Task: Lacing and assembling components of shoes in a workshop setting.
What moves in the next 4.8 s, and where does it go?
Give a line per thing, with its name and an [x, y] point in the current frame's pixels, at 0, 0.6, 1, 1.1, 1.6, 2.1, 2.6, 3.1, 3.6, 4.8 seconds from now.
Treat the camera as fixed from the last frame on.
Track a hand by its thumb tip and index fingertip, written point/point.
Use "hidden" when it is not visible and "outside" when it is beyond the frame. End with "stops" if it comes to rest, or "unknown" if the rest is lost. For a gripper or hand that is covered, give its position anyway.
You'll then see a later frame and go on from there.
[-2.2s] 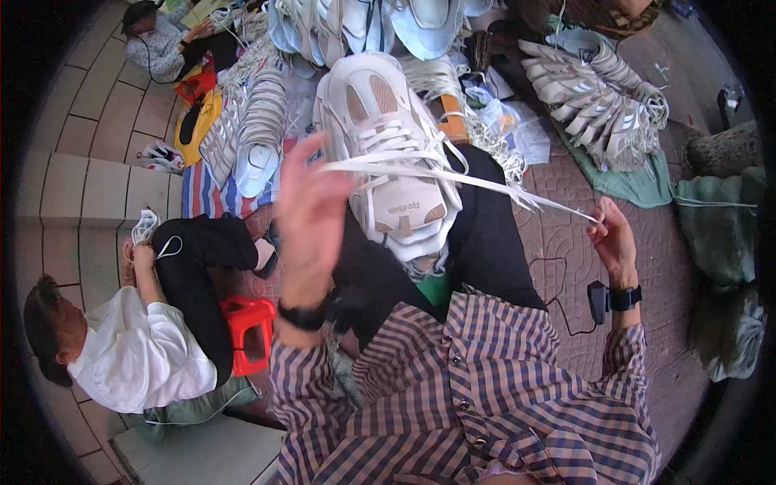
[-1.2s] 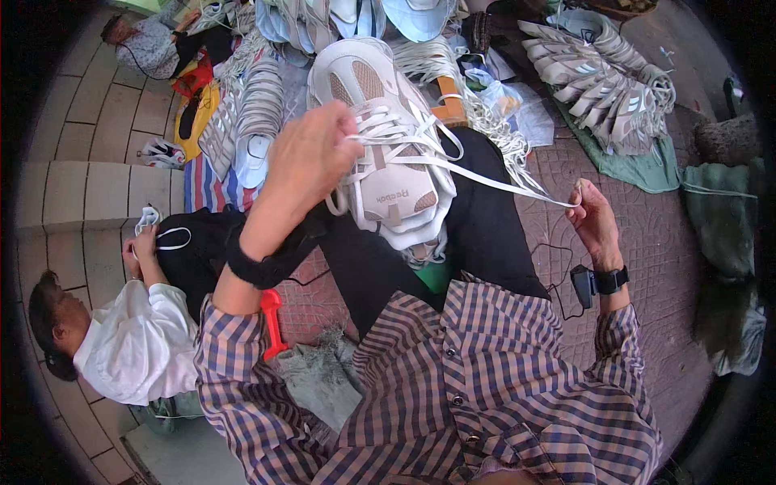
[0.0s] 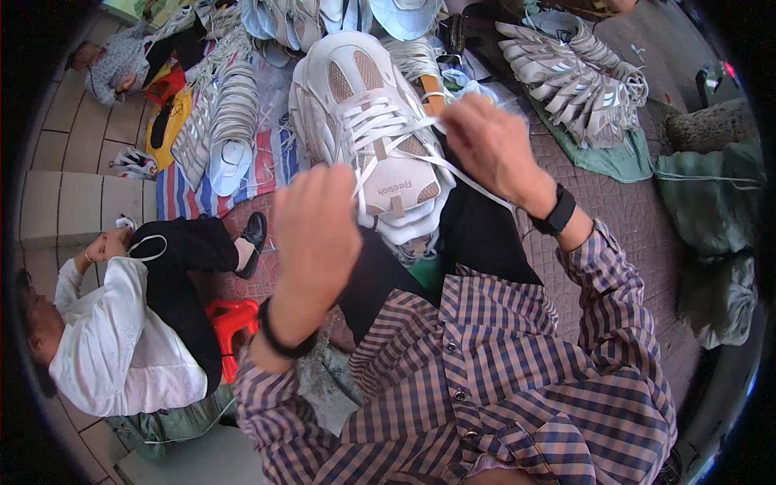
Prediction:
white shoelace: [390, 141] [373, 136] [374, 129] [369, 128] [368, 131] [371, 135] [370, 133] [386, 145] [374, 151] [378, 144]
left hand: [340, 201]/[339, 193] [260, 251]/[258, 244] [368, 175]/[361, 155] [364, 165]/[359, 150] [330, 191]/[327, 186] [346, 186]/[351, 160] [356, 183]/[361, 155] [335, 182]/[331, 175] [222, 233]/[229, 224] [329, 179]/[328, 173]
right hand: [453, 128]/[450, 117] [421, 148]/[417, 134] [414, 162]/[415, 150] [409, 161]/[413, 148] [398, 136]/[404, 127] [425, 172]/[425, 155] [401, 164]/[399, 164] [435, 148]/[445, 163] [578, 115]/[561, 92] [425, 145]/[436, 143]

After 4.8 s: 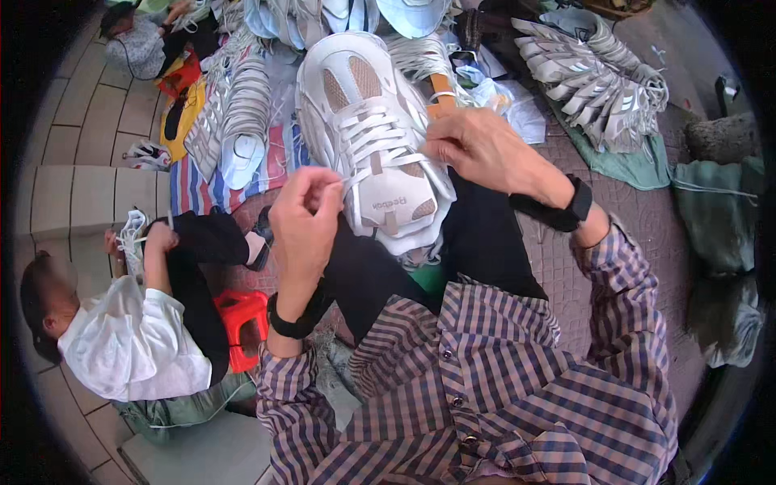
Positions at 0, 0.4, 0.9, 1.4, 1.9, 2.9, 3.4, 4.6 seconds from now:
white shoelace: [381, 152] [380, 145] [392, 152] [383, 136] [384, 143] [378, 153] [398, 135] [387, 154]
left hand: [332, 185]/[331, 179] [341, 169]/[336, 168] [360, 180]/[359, 178] [345, 166]/[347, 163] [368, 184]/[352, 168] [418, 304]/[424, 301] [373, 157]/[364, 151] [464, 214]/[471, 211]
right hand: [429, 153]/[441, 151] [420, 147]/[433, 146] [431, 190]/[437, 156] [412, 189]/[399, 153] [426, 178]/[424, 134] [465, 302]/[455, 296] [387, 205]/[395, 190] [458, 126]/[461, 122]

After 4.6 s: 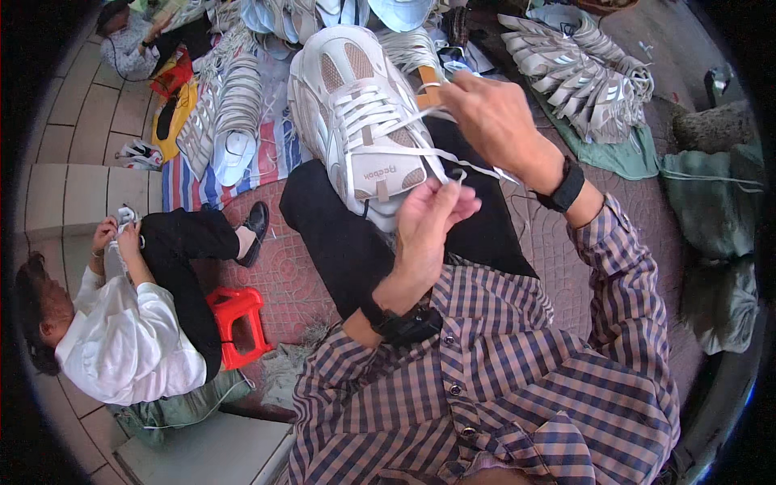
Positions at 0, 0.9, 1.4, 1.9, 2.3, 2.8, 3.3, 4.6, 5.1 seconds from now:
left hand: [457, 192]/[464, 190] [292, 187]/[294, 180] [295, 133]/[301, 98] [191, 308]/[187, 302] [171, 319]/[168, 306] [386, 184]/[397, 160] [384, 182]/[388, 151] [357, 182]/[339, 161] [341, 175]/[334, 156]
right hand: [449, 109]/[452, 105] [465, 192]/[466, 195] [582, 176]/[564, 170] [630, 136]/[625, 126] [629, 85]/[619, 79] [431, 146]/[429, 142] [416, 141]/[425, 151] [431, 157]/[430, 133] [440, 153]/[416, 141]

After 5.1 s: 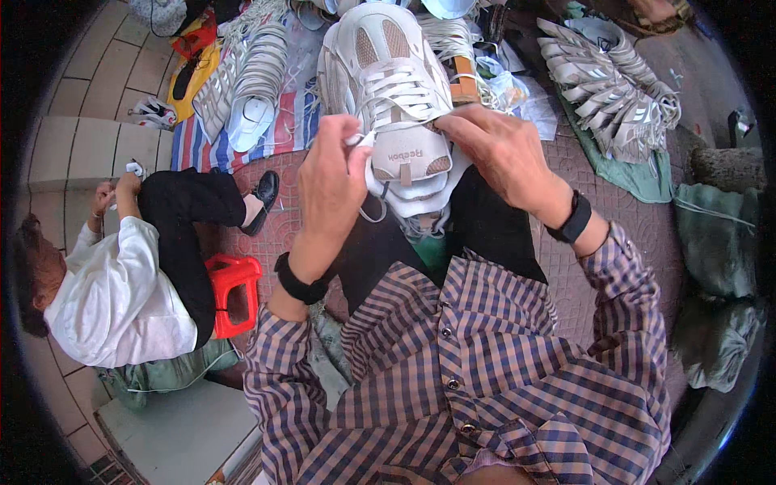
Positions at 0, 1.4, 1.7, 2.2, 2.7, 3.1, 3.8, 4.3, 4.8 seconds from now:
white shoelace: [403, 112] [422, 110] [397, 116] [419, 123] [411, 126] [418, 94] [416, 119] [405, 122] [409, 120]
left hand: [364, 150]/[360, 129] [376, 155]/[370, 146] [443, 194]/[445, 177] [461, 250]/[459, 250] [267, 255]/[266, 252] [414, 148]/[406, 142] [146, 193]/[150, 182] [338, 202]/[348, 195] [374, 198]/[376, 187]
right hand: [470, 142]/[448, 126] [587, 190]/[581, 178] [434, 144]/[429, 126] [486, 123]/[485, 110] [486, 163]/[480, 141] [482, 333]/[463, 322] [599, 113]/[593, 105] [467, 140]/[461, 141] [449, 138]/[457, 134]

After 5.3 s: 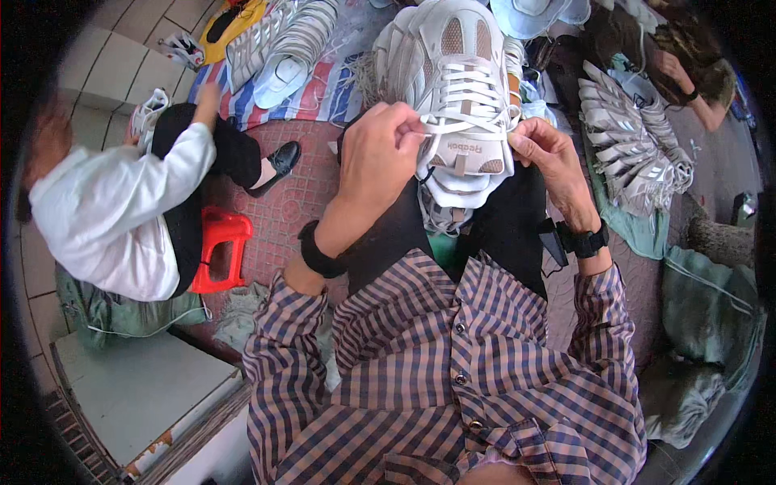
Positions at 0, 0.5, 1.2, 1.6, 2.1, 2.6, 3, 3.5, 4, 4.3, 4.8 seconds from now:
laced white and beige shoe upper: [467, 91] [466, 92] [469, 89] [468, 92] [469, 87] [484, 99] [405, 173] [417, 232] [442, 225] stops
white shoelace: [467, 112] [470, 114] [476, 115] [471, 119] [487, 112] [487, 112] hidden hidden hidden hidden hidden
tied bundle of shoe uppers: [400, 61] [400, 61] [400, 61] [400, 61] [400, 61] [403, 79] [436, 88] [428, 81] [417, 77] [511, 56] [461, 36]
unlaced white and beige shoe upper: hidden hidden hidden hidden hidden hidden [433, 97] [456, 118] [468, 119] [551, 114] [495, 95]
left hand: [416, 132]/[411, 128] [440, 155]/[429, 132] [425, 143]/[432, 132] [434, 226]/[436, 220] [392, 51]/[387, 32] [494, 87]/[484, 69] [372, 253]/[389, 235] [387, 280]/[384, 270] [386, 103]/[424, 104] [458, 66]/[480, 80] [472, 127]/[451, 68]
right hand: [512, 139]/[512, 143] [518, 153]/[521, 140] [477, 291]/[471, 279] [489, 317]/[488, 307] [525, 78]/[518, 69] [470, 54]/[462, 52] [488, 49]/[480, 38] [474, 62]/[470, 46] [499, 72]/[496, 57] [606, 97]/[606, 72] [536, 70]/[539, 61]

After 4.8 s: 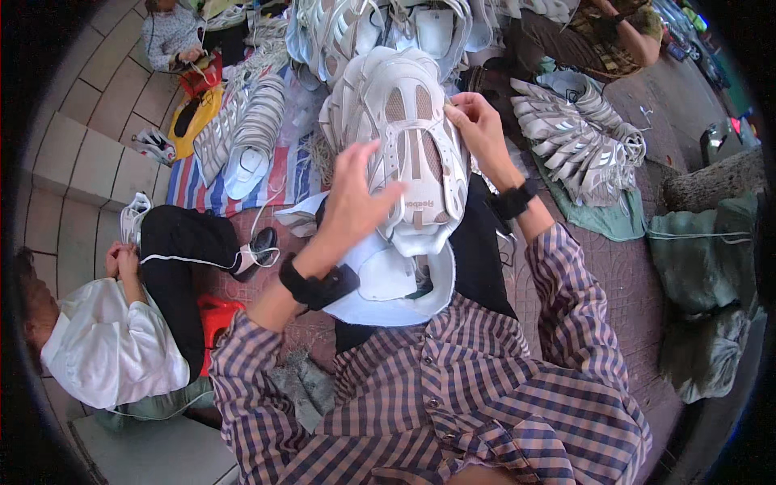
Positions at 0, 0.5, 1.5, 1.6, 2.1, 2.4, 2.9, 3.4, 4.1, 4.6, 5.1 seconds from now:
laced white and beige shoe upper: [390, 281] [390, 281] [390, 281] [390, 281] [390, 281] [390, 281] [390, 281] [390, 281] [390, 281] [378, 279] [374, 278]
tied bundle of shoe uppers: [370, 109] [373, 109] [378, 98] [378, 98] [389, 102] [411, 109] [417, 107] [412, 101] [391, 88] [351, 124] [358, 124]
unlaced white and beige shoe upper: [415, 152] [423, 159] [419, 162] [417, 159] [405, 207] [416, 223] [407, 216] [412, 222] [430, 188] [412, 173] [417, 146]
left hand: [398, 189]/[369, 141] [391, 221]/[385, 143] [409, 167]/[398, 147] [411, 176]/[404, 159] [394, 152]/[408, 141] [416, 174]/[424, 167] [367, 153]/[389, 140] [387, 157]/[392, 146] [389, 134]/[390, 131] [383, 311]/[373, 271] [373, 192]/[364, 150]
right hand: [447, 113]/[450, 103] [423, 175]/[428, 164] [447, 196]/[455, 143] [442, 188]/[447, 140] [430, 234]/[425, 193] [427, 263]/[419, 224] [440, 250]/[446, 193] [410, 187]/[415, 142] [451, 114]/[436, 102] [460, 224]/[464, 175] [479, 157]/[474, 130]

